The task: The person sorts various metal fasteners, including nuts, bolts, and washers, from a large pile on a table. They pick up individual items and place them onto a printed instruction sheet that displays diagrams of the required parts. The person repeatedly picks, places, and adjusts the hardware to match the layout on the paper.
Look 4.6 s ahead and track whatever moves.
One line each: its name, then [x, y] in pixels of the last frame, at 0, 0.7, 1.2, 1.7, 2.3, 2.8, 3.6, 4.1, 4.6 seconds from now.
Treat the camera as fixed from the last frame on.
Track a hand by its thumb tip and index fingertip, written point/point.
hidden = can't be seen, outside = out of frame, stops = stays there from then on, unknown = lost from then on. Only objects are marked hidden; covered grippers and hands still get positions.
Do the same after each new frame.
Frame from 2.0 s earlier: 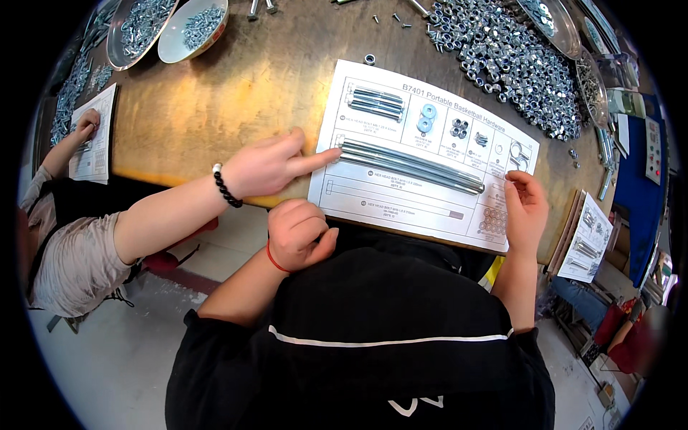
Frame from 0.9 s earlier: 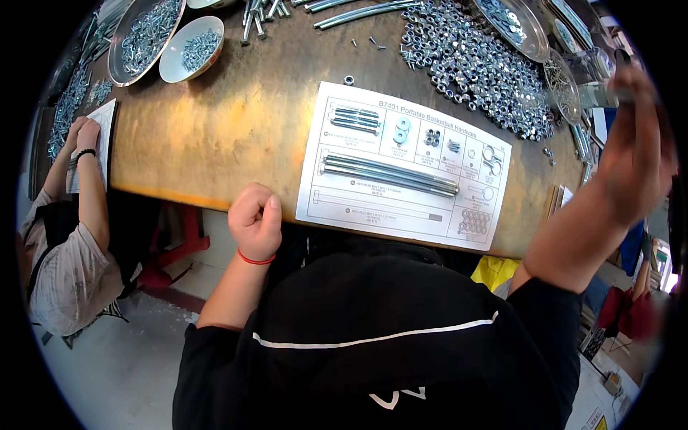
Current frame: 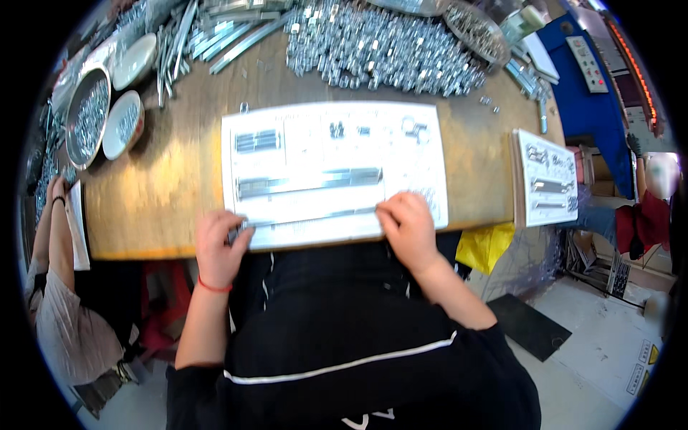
printed hardware layout card: [334, 172] [334, 172] [334, 172] [334, 172] [334, 172] [332, 177] [369, 181] stops
metal pin with pull ring: hidden hidden hidden [423, 164] [410, 165] [410, 180] stops
left hand: [246, 234]/[239, 223] [203, 210]/[204, 212] [205, 211]/[204, 213] [199, 204]/[200, 205] [204, 201]/[199, 192] [218, 193]/[208, 174] [437, 114]/[431, 100] [431, 124]/[419, 114] [437, 122]/[433, 114]
right hand: [380, 215]/[382, 211] [462, 39]/[463, 36] [464, 30]/[467, 32] [430, 165]/[431, 159] [415, 169]/[417, 155] [424, 198]/[435, 173] [445, 120]/[452, 103] [448, 121]/[451, 118] [446, 121]/[448, 111]

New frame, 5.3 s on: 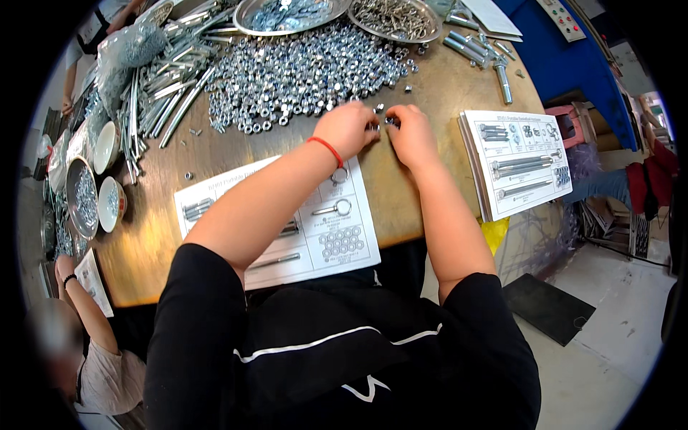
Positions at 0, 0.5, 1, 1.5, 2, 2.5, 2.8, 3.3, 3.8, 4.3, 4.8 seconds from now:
handful of steel lock nuts: [374, 125] [336, 238] [330, 238] stops
handful of steel lock nuts: [390, 121] [345, 237] [352, 233] stops
handful of steel lock nuts: hidden hidden hidden [366, 111] [373, 111] [313, 205] [339, 248] [332, 246] stops
handful of steel lock nuts: hidden hidden [375, 111] [415, 86] [413, 88] [387, 154] [351, 246] [353, 241] stops
handful of steel lock nuts: hidden hidden hidden hidden hidden hidden hidden hidden [366, 111] [372, 124] [378, 123]
handful of steel lock nuts: hidden hidden hidden hidden hidden hidden hidden hidden [395, 120] [416, 125] [413, 106]
left hand: [375, 135]/[373, 125] [334, 246]/[334, 233] [362, 118]/[359, 109] [366, 117]/[355, 116] [372, 119]/[367, 112] [320, 212]/[315, 198] [336, 259]/[336, 244] [337, 206]/[325, 179] [367, 126]/[358, 108] [366, 127]/[361, 119] [380, 131]/[376, 119]
right hand: [391, 126]/[392, 116] [354, 241]/[346, 230] [384, 115]/[384, 106] [413, 94]/[416, 86] [410, 93]/[414, 84] [387, 165]/[386, 153] [363, 253]/[356, 242] [379, 188]/[379, 165] [393, 125]/[391, 113] [414, 128]/[414, 122] [413, 112]/[414, 100]

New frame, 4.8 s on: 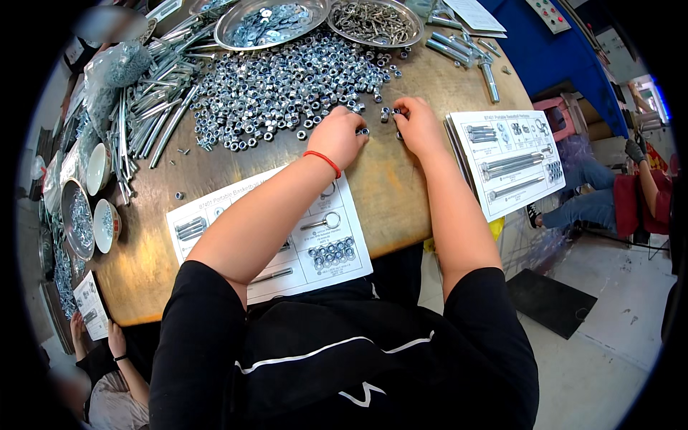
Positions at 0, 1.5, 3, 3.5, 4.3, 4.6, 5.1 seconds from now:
printed hardware layout card: [279, 236] [279, 236] [279, 236] [260, 241] [312, 223] [441, 187] [520, 163]
handful of steel lock nuts: [362, 131] [310, 179] [326, 260] [332, 260] [332, 260] [332, 260] hidden
handful of steel lock nuts: [397, 112] [376, 160] [348, 254] [350, 255] [350, 255] [350, 255] hidden
left hand: [364, 139]/[360, 128] [311, 193]/[308, 179] [323, 278]/[315, 246] [193, 269]/[180, 256] [164, 246]/[196, 224] [275, 189]/[321, 178] [466, 157]/[472, 155]
right hand: [397, 118]/[397, 105] [374, 168]/[370, 153] [359, 260]/[350, 230] [356, 250]/[363, 222] [452, 216]/[461, 189] [539, 187]/[543, 174] [577, 154]/[575, 150]

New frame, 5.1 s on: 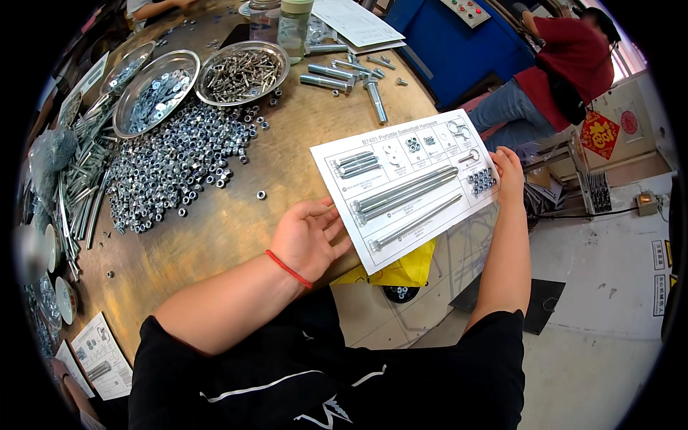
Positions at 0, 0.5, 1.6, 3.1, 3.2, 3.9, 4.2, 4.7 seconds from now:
printed hardware layout card: [414, 185] [406, 186] [398, 180] stops
printed hardware layout card: [102, 357] [102, 357] [115, 352] [201, 290] stops
handful of steel lock nuts: hidden hidden hidden [163, 230] [165, 230] [163, 210] [171, 225] [153, 227]
left hand: [323, 205]/[340, 197] [331, 207]/[341, 197] [108, 394]/[109, 389] [143, 249]/[140, 241] [148, 245]/[144, 234] stops
right hand: [497, 152]/[495, 147] [483, 153]/[481, 150] [118, 318]/[112, 296] [166, 230]/[168, 220] [167, 230]/[171, 223] [168, 209]/[168, 204] [177, 229]/[175, 220] [158, 229]/[155, 223]

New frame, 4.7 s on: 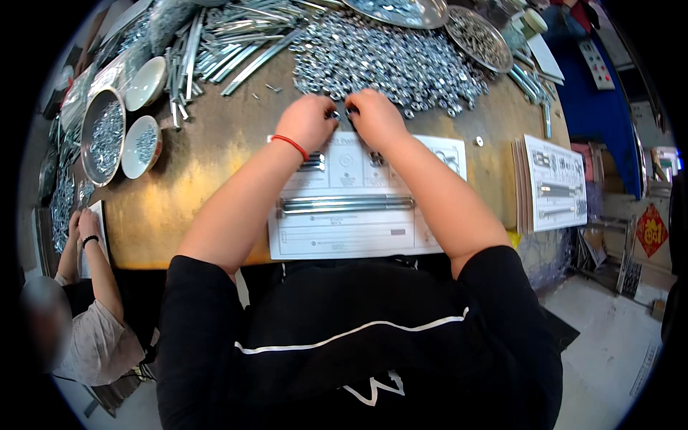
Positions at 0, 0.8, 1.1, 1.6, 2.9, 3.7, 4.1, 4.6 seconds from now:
handful of steel lock nuts: [333, 114] [432, 220] stops
handful of steel lock nuts: [351, 110] [448, 218] stops
handful of steel lock nuts: hidden hidden [412, 113] [407, 121] [437, 228] stops
handful of steel lock nuts: hidden hidden [451, 113] [438, 115] [453, 228] stops
handful of steel lock nuts: hidden hidden hidden hidden hidden [413, 102] [419, 110] [425, 119]
handful of steel lock nuts: hidden hidden hidden hidden hidden [444, 104] [453, 119] [464, 116]
left hand: [332, 122]/[329, 112] [423, 219]/[424, 199] [411, 124]/[402, 106] [407, 123]/[403, 123] [432, 234]/[434, 215] [417, 114]/[407, 103] [420, 124]/[414, 109] [427, 126]/[423, 115]
right hand: [352, 115]/[349, 107] [445, 219]/[446, 203] [446, 128]/[448, 113] [435, 115]/[436, 114] [446, 233]/[446, 213] [439, 111]/[444, 97] [448, 121]/[452, 114] [455, 123]/[458, 117]

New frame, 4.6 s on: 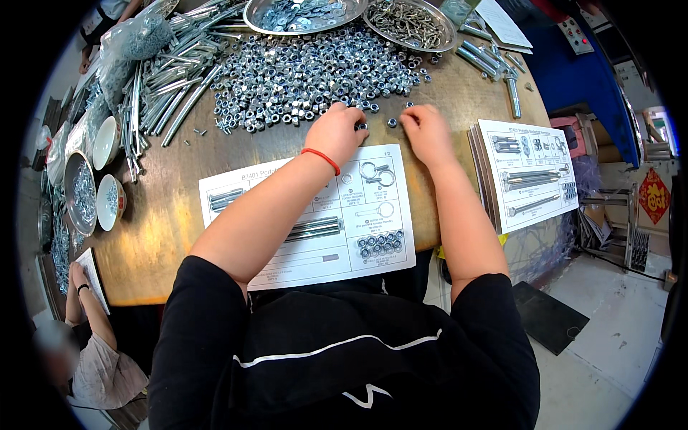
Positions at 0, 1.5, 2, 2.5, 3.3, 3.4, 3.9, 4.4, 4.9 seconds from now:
long steel bolt: [188, 106] hidden hidden hidden [182, 110] [173, 125] [247, 258] [278, 265] [279, 266]
handful of steel lock nuts: [361, 126] [369, 255] stops
handful of steel lock nuts: [407, 114] [392, 254] stops
left hand: [364, 134]/[359, 123] [368, 262]/[350, 255] [373, 264]/[359, 249] [382, 261]/[383, 230] [177, 135]/[177, 137] [166, 148]/[167, 161] [247, 279]/[234, 268] [236, 273]/[228, 262] [213, 268]/[205, 258]
right hand: [398, 123]/[402, 116] [390, 261]/[405, 251] [391, 256]/[407, 243] [400, 253]/[396, 225] [446, 193]/[445, 194] [449, 194]/[448, 194] [281, 258]/[273, 248] [347, 259]/[347, 253] [362, 214]/[364, 199]

